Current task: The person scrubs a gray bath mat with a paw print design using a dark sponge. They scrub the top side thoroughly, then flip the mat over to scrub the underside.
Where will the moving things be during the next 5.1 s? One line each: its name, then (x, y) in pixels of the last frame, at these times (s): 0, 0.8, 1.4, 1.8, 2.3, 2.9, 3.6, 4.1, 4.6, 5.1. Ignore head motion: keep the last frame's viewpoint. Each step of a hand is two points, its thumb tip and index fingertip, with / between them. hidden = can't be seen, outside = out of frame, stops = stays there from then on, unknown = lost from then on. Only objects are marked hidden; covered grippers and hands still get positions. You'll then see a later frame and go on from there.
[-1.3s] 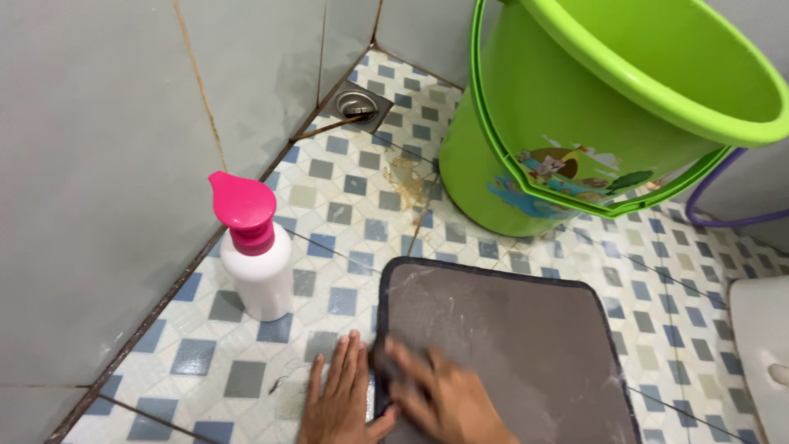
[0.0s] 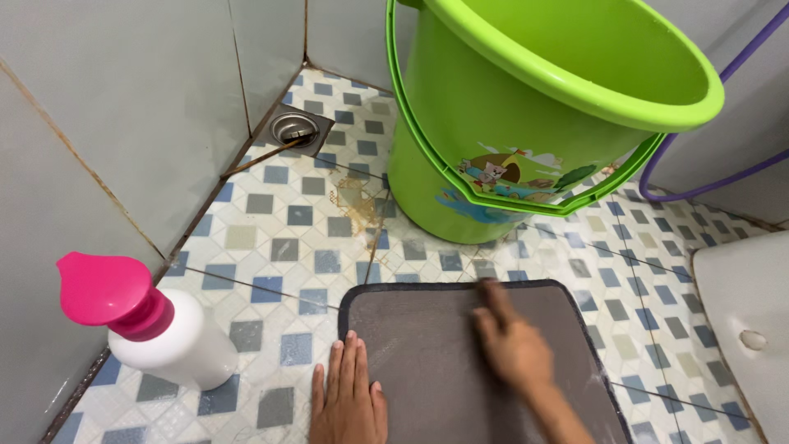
dark sponge: (489, 300) (441, 342) (416, 385) (569, 393) (582, 431) outside outside outside (560, 421) (565, 389)
gray bath mat: (475, 382) (475, 382) (475, 382) (475, 382) (482, 389) (447, 403) (454, 394) stops
left hand: (376, 389)/(356, 340) (375, 393)/(358, 351) outside/(370, 402) outside outside outside (427, 432)/(420, 382) (427, 434)/(419, 385) (423, 433)/(416, 385) (418, 431)/(415, 385)
right hand: (475, 311)/(488, 281) (425, 368)/(439, 329) (405, 414)/(431, 382) (549, 400)/(570, 368) (572, 440)/(592, 404) outside/(596, 418) outside outside/(576, 426) (539, 432)/(566, 398) (549, 396)/(570, 366)

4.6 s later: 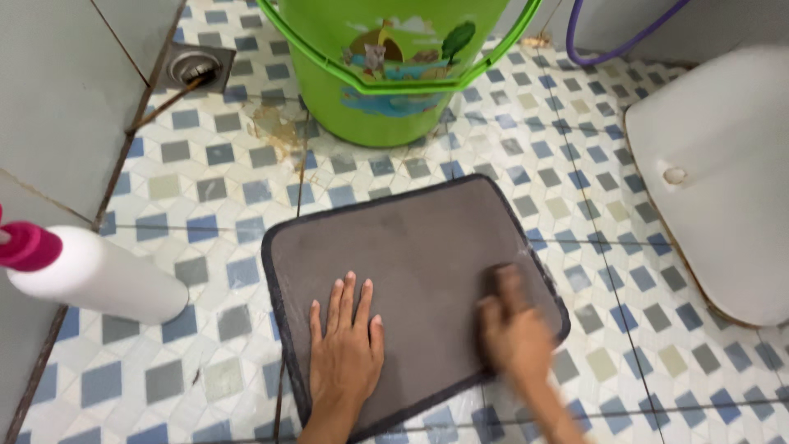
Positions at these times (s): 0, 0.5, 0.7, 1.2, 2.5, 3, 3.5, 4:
dark sponge: (503, 286) (504, 258) (401, 303) (385, 276) (414, 234) (355, 233) (428, 264) (508, 284)
left hand: (377, 321)/(365, 283) (375, 322)/(365, 285) (378, 321)/(367, 284) (357, 269)/(344, 236) (354, 268)/(332, 236) (361, 274)/(332, 241) (363, 271)/(342, 238) (372, 350)/(355, 310)
right hand: (485, 299)/(508, 266) (490, 267)/(508, 238) (396, 337)/(398, 297) (381, 306)/(382, 259) (414, 259)/(415, 220) (359, 255)/(358, 216) (424, 285)/(432, 243) (492, 304)/(512, 266)

